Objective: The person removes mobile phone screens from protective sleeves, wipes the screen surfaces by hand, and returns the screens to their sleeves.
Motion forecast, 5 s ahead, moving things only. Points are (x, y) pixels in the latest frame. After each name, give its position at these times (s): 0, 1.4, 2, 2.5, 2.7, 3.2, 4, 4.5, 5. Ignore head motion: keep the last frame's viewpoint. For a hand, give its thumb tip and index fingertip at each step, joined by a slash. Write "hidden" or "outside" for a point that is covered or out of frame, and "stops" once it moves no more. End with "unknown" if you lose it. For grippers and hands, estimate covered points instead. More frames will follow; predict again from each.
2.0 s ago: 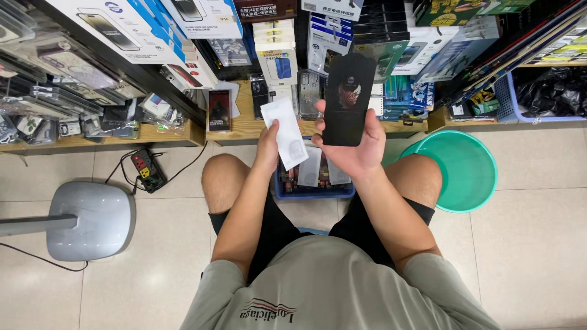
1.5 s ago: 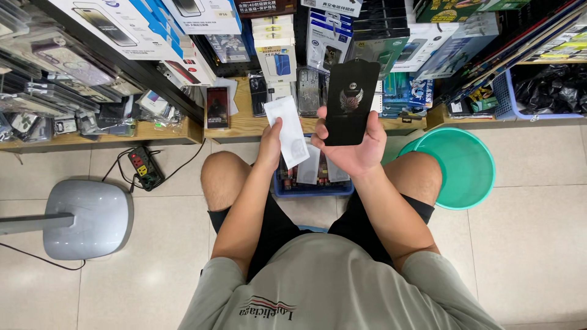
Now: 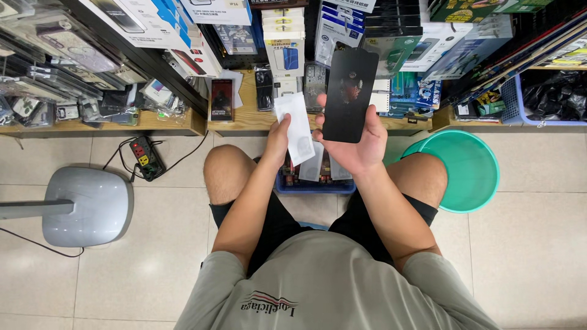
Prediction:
black phone screen with eagle logo: (349, 95) (334, 128) (369, 62) (367, 70) (361, 75) (352, 85) (345, 87) (343, 86) (336, 93)
white protective sleeve: (295, 128) (309, 136) (319, 123) (320, 123) (322, 119) (321, 130) stops
left hand: (291, 112)/(296, 114) (310, 121)/(313, 122) (319, 106)/(318, 97) (325, 103)/(325, 99) (322, 106)/(324, 103) (320, 115)/(324, 109) (325, 118)/(327, 113) (325, 117)/(323, 118) (326, 113)/(323, 109)
right hand: (374, 105)/(341, 92) (349, 119)/(350, 121) (390, 63)/(395, 64) (386, 69)/(387, 71) (381, 74)/(383, 74) (371, 80)/(370, 81) (362, 81)/(362, 83) (361, 82)/(361, 83) (353, 92)/(353, 87)

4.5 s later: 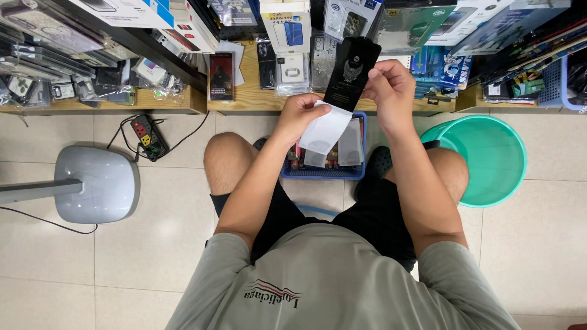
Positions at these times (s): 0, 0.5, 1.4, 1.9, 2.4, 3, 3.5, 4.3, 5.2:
black phone screen with eagle logo: (351, 75) (342, 82) (336, 85) hidden hidden hidden hidden hidden hidden
white protective sleeve: (326, 128) (324, 129) (319, 123) (315, 120) (317, 123) (321, 114) (321, 104) (320, 139) (316, 147)
white protective sleeve: (350, 144) (350, 144) (350, 144) (350, 144) (350, 144) (350, 144) (350, 144) (350, 144) (350, 132)
left hand: (329, 109)/(327, 109) (330, 105)/(328, 101) (318, 94)/(314, 91) (316, 92)/(313, 89) (330, 107)/(322, 87) (330, 111)/(324, 104) (294, 84)/(289, 80) (278, 76)/(278, 80) (305, 88)/(306, 88)
right hand: (372, 71)/(372, 72) (362, 81)/(363, 76) (349, 96)/(345, 70) (330, 110)/(326, 97) (335, 107)/(333, 99) (339, 99)/(341, 79) (331, 108)/(331, 106) (331, 137)/(334, 136) (344, 146)/(363, 135)

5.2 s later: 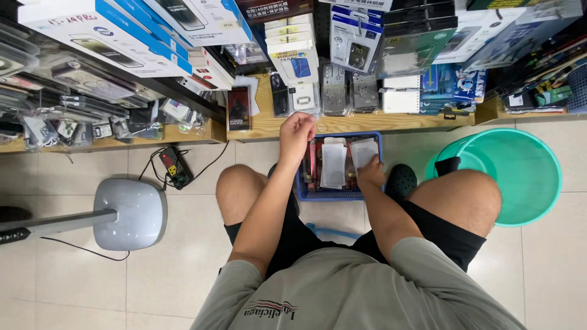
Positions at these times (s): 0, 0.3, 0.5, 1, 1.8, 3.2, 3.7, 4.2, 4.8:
white protective sleeve: (364, 154) (364, 164) (362, 166) (368, 165) (255, 234) (310, 198) (312, 176) (321, 178) (325, 180)
left hand: (314, 119)/(314, 119) (320, 128)/(321, 127) (319, 129)/(321, 127) (322, 132)/(324, 129) (301, 153)/(318, 142) (334, 165)/(337, 142) (339, 168)/(338, 164) (336, 172)/(337, 167) (340, 179)/(339, 173)
right hand: (359, 168)/(378, 156) (384, 155)/(375, 168) (371, 174)/(378, 174) (379, 158)/(381, 161) (335, 181)/(332, 186) (352, 141)/(357, 122) (349, 136)/(356, 111) (352, 139)/(356, 123) (353, 139)/(360, 120)

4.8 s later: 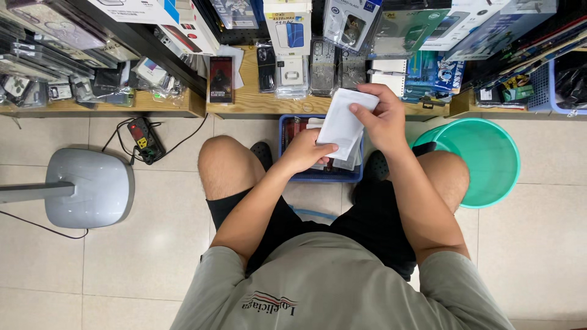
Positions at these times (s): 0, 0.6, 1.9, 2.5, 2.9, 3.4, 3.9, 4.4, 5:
white protective sleeve: (345, 124) (346, 121) (344, 132) (347, 135) (344, 160) (341, 161) (328, 157) (327, 119) (305, 120)
black phone screen with eagle logo: hidden hidden hidden (366, 105) (362, 115) (383, 107) (355, 137) (352, 97) (323, 96)
left hand: (336, 148)/(334, 143) (334, 145)/(334, 143) (338, 153)/(334, 151) (334, 157)/(335, 146) (326, 132)/(353, 134) (339, 141)/(365, 155) (330, 126)/(349, 134) (332, 84)/(366, 96) (305, 83)/(333, 85)
right hand: (352, 107)/(361, 88) (360, 101)/(364, 88) (365, 103)/(365, 96) (376, 106)/(376, 102) (369, 108)/(369, 104) (410, 86)/(412, 82) (367, 105)/(368, 102) (364, 51)/(366, 54) (341, 102)/(341, 56)

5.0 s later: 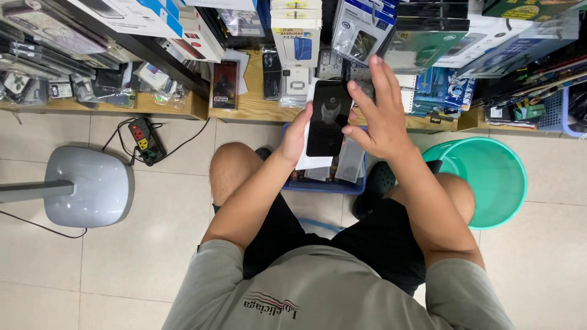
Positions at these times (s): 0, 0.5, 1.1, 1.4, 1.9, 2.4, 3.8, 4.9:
white protective sleeve: (309, 142) (300, 139) (303, 145) (316, 149) (296, 137) (324, 145) (297, 135) (303, 138)
black phone screen with eagle logo: (328, 118) (319, 114) (320, 114) (336, 128) (310, 107) (342, 125) (311, 106) (316, 106)
left hand: (310, 105)/(340, 108) (304, 101)/(333, 94) (299, 98)/(328, 92) (321, 117)/(344, 113) (290, 100)/(330, 97) (331, 115)/(344, 101) (293, 101)/(330, 94) (299, 97)/(326, 90)
right hand: (348, 131)/(349, 85) (324, 156)/(316, 116) (336, 150)/(338, 102) (338, 132)/(340, 88) (310, 180)/(297, 147) (330, 147)/(328, 100) (316, 178)/(303, 145) (306, 174)/(294, 139)

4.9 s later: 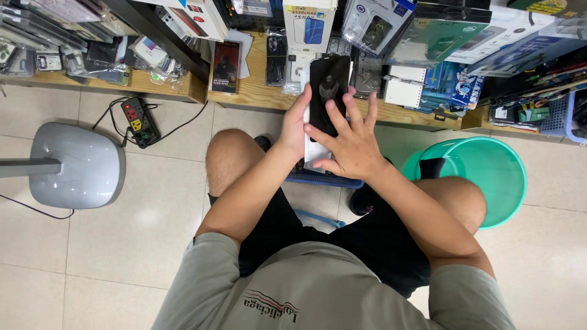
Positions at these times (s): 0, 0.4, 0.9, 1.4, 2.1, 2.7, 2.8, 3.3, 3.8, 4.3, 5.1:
white protective sleeve: (312, 128) (297, 123) (302, 124) (311, 134) (321, 135) (302, 124) (300, 123) (312, 145) (341, 116) (326, 107) (325, 117)
black phone screen with eagle logo: (327, 95) (312, 87) (320, 94) (338, 112) (343, 114) (322, 93) (319, 93) (340, 120) (350, 124) (388, 110) (410, 124)
left hand: (310, 85)/(340, 79) (293, 77)/(331, 73) (295, 80)/(341, 79) (320, 97)/(357, 101) (329, 102)/(354, 98) (301, 82)/(341, 82) (297, 79)/(345, 81) (325, 100)/(359, 111) (351, 114)/(357, 95) (319, 87)/(321, 77) (318, 91)/(320, 80)
right hand: (312, 167)/(302, 129) (318, 164)/(305, 124) (324, 168)/(308, 128) (360, 126)/(372, 75) (352, 128)/(363, 74) (315, 175)/(300, 139) (319, 171)/(303, 134) (365, 130)/(370, 80) (355, 104)/(367, 79) (420, 80)/(389, 59) (446, 96)/(415, 65)

